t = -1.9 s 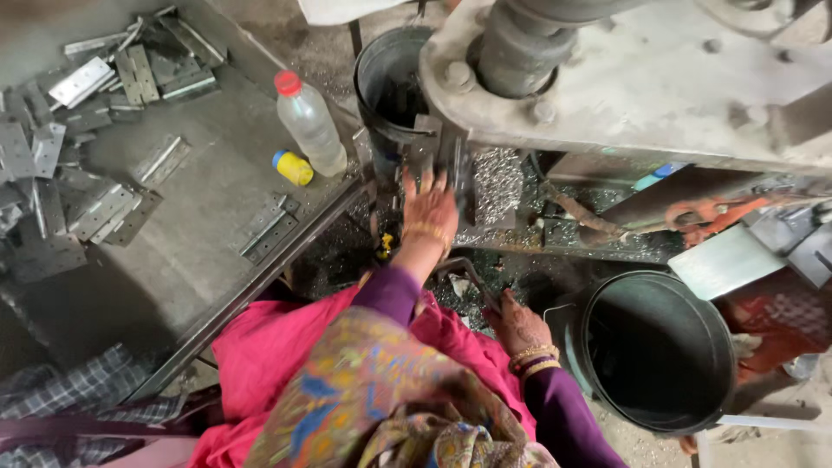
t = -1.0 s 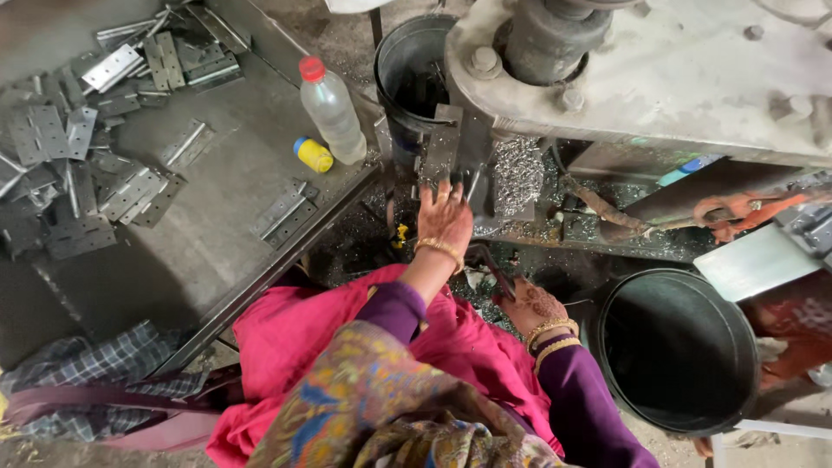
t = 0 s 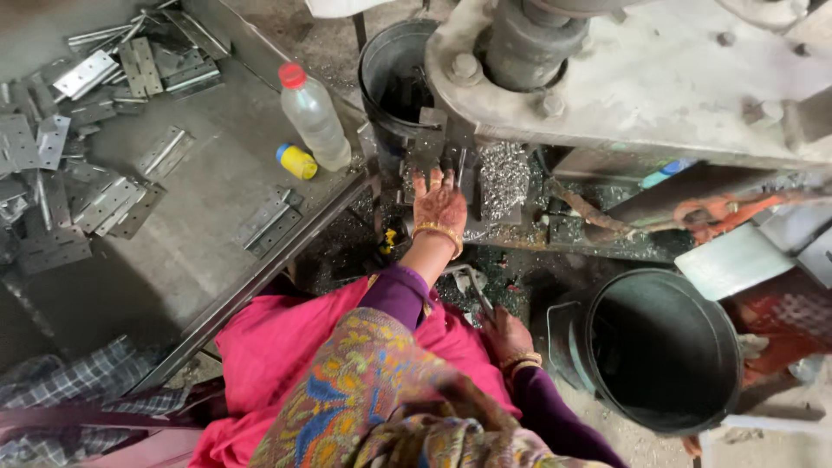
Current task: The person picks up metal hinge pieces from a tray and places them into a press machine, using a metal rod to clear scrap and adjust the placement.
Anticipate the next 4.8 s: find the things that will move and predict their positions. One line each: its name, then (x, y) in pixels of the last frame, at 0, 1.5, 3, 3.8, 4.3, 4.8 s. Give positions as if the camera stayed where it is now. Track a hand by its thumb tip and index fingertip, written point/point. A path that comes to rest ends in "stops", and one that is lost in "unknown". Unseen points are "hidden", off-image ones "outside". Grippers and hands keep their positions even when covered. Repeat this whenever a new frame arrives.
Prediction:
steel hinge: (270, 226) (268, 218) (461, 185) (465, 162) (464, 157) (463, 192)
left hand: (456, 199)/(456, 182) (260, 231)/(253, 214) (451, 206)/(453, 190) (455, 200)/(456, 183) (454, 193)/(455, 176) (470, 235)/(451, 218)
right hand: (482, 314)/(495, 314) (489, 318)/(500, 318) (483, 315)/(497, 314) (483, 318)/(494, 319) (485, 315)/(497, 317) (489, 313)/(510, 290)

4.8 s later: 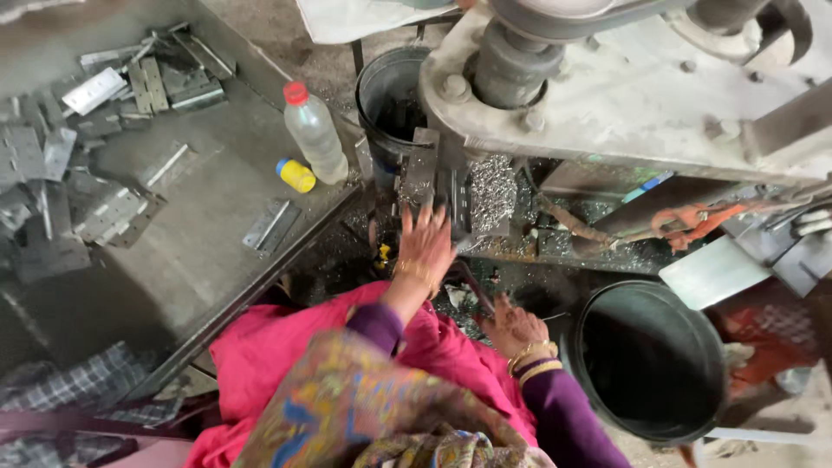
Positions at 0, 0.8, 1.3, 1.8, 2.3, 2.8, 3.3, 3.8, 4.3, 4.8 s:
steel hinge: (455, 195) (455, 204) (456, 182) (455, 168) (459, 161) hidden hidden hidden hidden hidden
steel hinge: (270, 226) (270, 226) (270, 226) (270, 226) (270, 226) (270, 226) (285, 211) (451, 204) (464, 188) (456, 187)
left hand: (462, 238)/(444, 222) (446, 230)/(445, 218) (446, 211)/(444, 203) (446, 200)/(448, 184) (443, 198)/(445, 182) (317, 193)/(320, 198) (284, 219)/(267, 200) (456, 225)/(449, 213) (449, 215)/(449, 203) (444, 220)/(445, 209)
right hand: (479, 315)/(500, 294) (481, 310)/(497, 301) (477, 324)/(488, 322) (474, 319)/(487, 320) (467, 321)/(481, 321) (479, 322)/(489, 322) (476, 317)/(492, 319) (475, 310)/(489, 309) (474, 321)/(487, 323) (478, 314)/(490, 313)

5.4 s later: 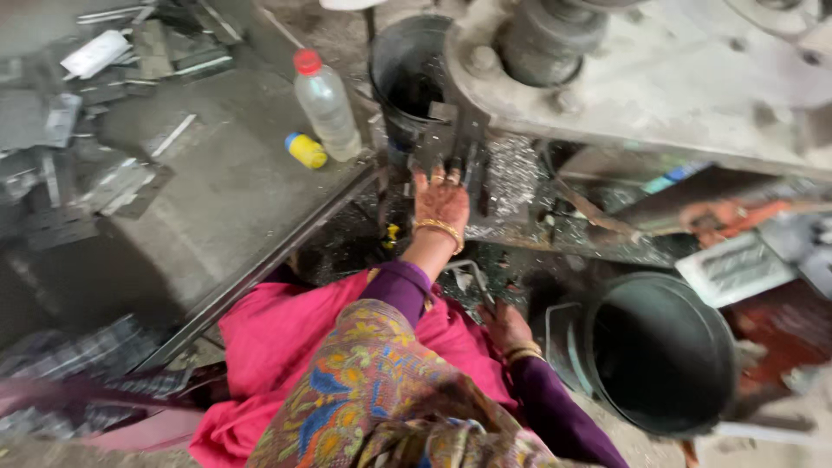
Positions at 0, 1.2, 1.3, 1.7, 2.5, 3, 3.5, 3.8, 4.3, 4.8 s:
bent metal lever rod: (481, 281) (494, 274) (491, 271) (490, 271) (481, 284) (481, 273) (482, 271) (485, 281) (482, 276) (521, 261)
steel hinge: (468, 156) (482, 226) (491, 227) (472, 192) (468, 180) (472, 154) (473, 153) (475, 159) (465, 152) hidden
steel hinge: (114, 186) (114, 186) (114, 186) (114, 186) (114, 186) (114, 186) (114, 186) (114, 186) (114, 186) (110, 204)
steel hinge: (142, 192) (142, 192) (142, 192) (142, 192) (142, 192) (142, 192) (142, 192) (142, 192) (139, 203) (136, 214)
left hand: (458, 196)/(459, 185) (464, 245)/(463, 226) (476, 222)/(477, 204) (466, 213)/(460, 215) (458, 217)/(460, 199) (465, 194)/(462, 180) (461, 189)/(460, 183) (464, 198)/(463, 186) (474, 180)/(472, 165) (204, 186)/(169, 174)
right hand: (482, 303)/(492, 300) (486, 302)/(512, 283) (485, 302)/(508, 285) (486, 303)/(503, 282) (486, 313)/(496, 314) (483, 308)/(496, 313) (485, 311)/(497, 315) (490, 315)/(491, 308) (491, 309)/(507, 298) (546, 277)/(561, 246)

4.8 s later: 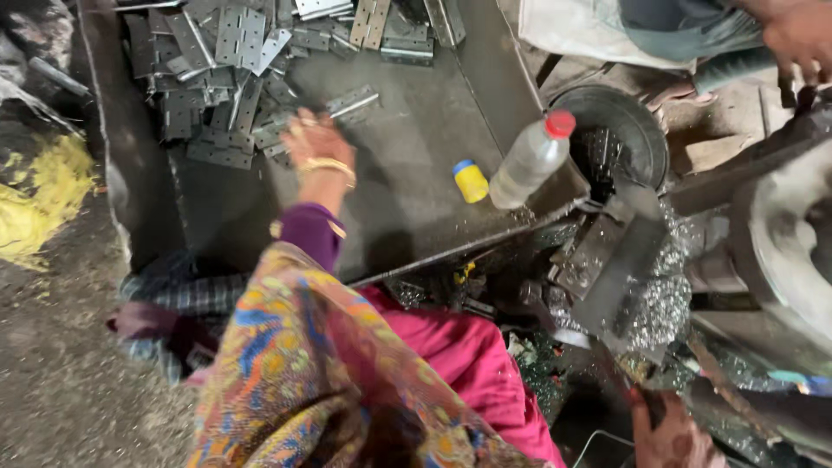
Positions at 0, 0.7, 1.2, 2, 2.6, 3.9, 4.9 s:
bent metal lever rod: (611, 368) (637, 382) (629, 363) (610, 362) (605, 369) (560, 360) (583, 357)
steel hinge: (277, 133) (387, 213) stops
steel hinge: (289, 149) hidden hidden hidden (432, 187) stops
steel hinge: (352, 104) (380, 111) (387, 163) stops
steel hinge: (220, 148) (220, 148) (223, 161) (318, 214) (662, 310) (683, 279) (682, 299)
left hand: (346, 144)/(321, 117) (394, 133)/(377, 109) (295, 141)/(250, 129) (306, 205)/(301, 208) (592, 314)/(588, 293) (607, 275)/(607, 259) (606, 309)/(597, 274)
right hand: (635, 399)/(665, 378) (665, 402)/(683, 385) (655, 400)/(669, 372) (626, 390)/(655, 401) (597, 396)/(623, 390) (551, 389)/(562, 387) (578, 397)/(604, 389)

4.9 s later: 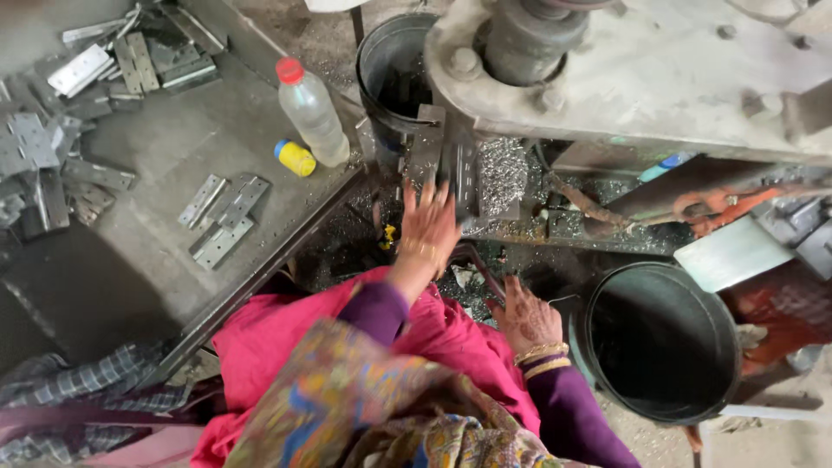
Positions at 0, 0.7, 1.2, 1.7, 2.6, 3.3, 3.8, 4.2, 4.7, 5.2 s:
bent metal lever rod: (482, 268) (484, 268) (485, 276) (484, 270) (475, 280) (496, 268) (484, 285) (489, 269) (490, 275) (496, 269)
steel hinge: (243, 203) (243, 203) (243, 203) (243, 203) (243, 203) (243, 203) (243, 203) (249, 202) (261, 198) (473, 199)
steel hinge: (464, 182) (457, 195) (458, 168) (459, 163) (459, 148) (471, 155) (475, 156) (462, 150) stops
left hand: (468, 219)/(451, 196) (450, 219)/(449, 200) (451, 207)/(450, 199) (452, 202)/(449, 194) (450, 190)/(449, 180) (463, 182)/(461, 168) (458, 183)/(466, 165) (251, 213)/(245, 203) (261, 206)/(261, 206) (464, 225)/(461, 216)
right hand: (491, 303)/(512, 283) (486, 300)/(506, 278) (491, 304)/(506, 303) (488, 309)/(502, 309) (483, 310)/(496, 307) (506, 298)/(515, 281) (484, 320)/(490, 298) (501, 290)/(520, 266) (491, 295)/(504, 272) (496, 297)/(511, 269)

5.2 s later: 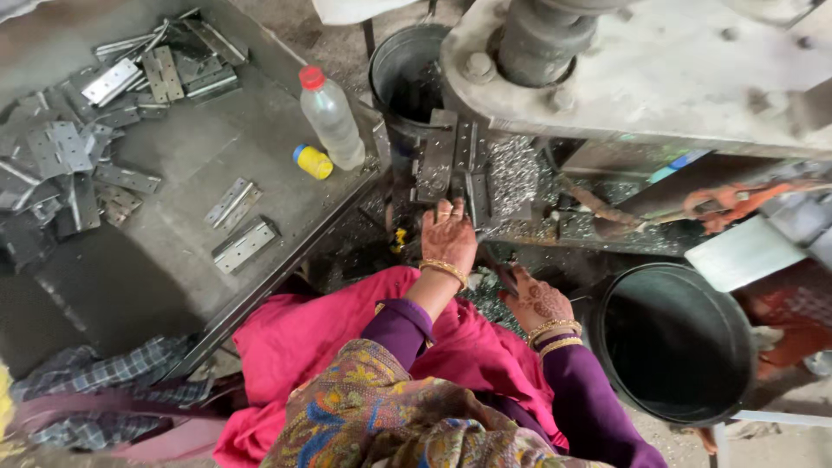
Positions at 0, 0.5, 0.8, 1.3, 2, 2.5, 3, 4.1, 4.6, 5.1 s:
bent metal lever rod: (499, 269) (491, 288) (481, 278) (486, 279) (494, 266) (496, 270) (487, 281) (487, 272) (490, 273) (498, 282)
steel hinge: (476, 199) (474, 174) (459, 150) (468, 151) (474, 188) (470, 182) (462, 179) (467, 158) (471, 150) (469, 165)
left hand: (467, 226)/(464, 217) (464, 207)/(464, 198) (455, 200)/(454, 193) (462, 186)/(461, 166) (473, 221)/(458, 201) (480, 206)/(471, 206) (461, 200)/(457, 192) (461, 192)/(457, 184) (466, 189)/(464, 174) (353, 215)/(352, 215)
right hand: (499, 297)/(515, 269) (490, 319)/(491, 312) (493, 310)/(504, 308) (486, 316)/(486, 304) (501, 294)/(520, 271) (494, 287)/(514, 264) (492, 304)/(508, 297) (500, 312)/(514, 310) (500, 311)/(513, 308) (507, 311)/(520, 291)

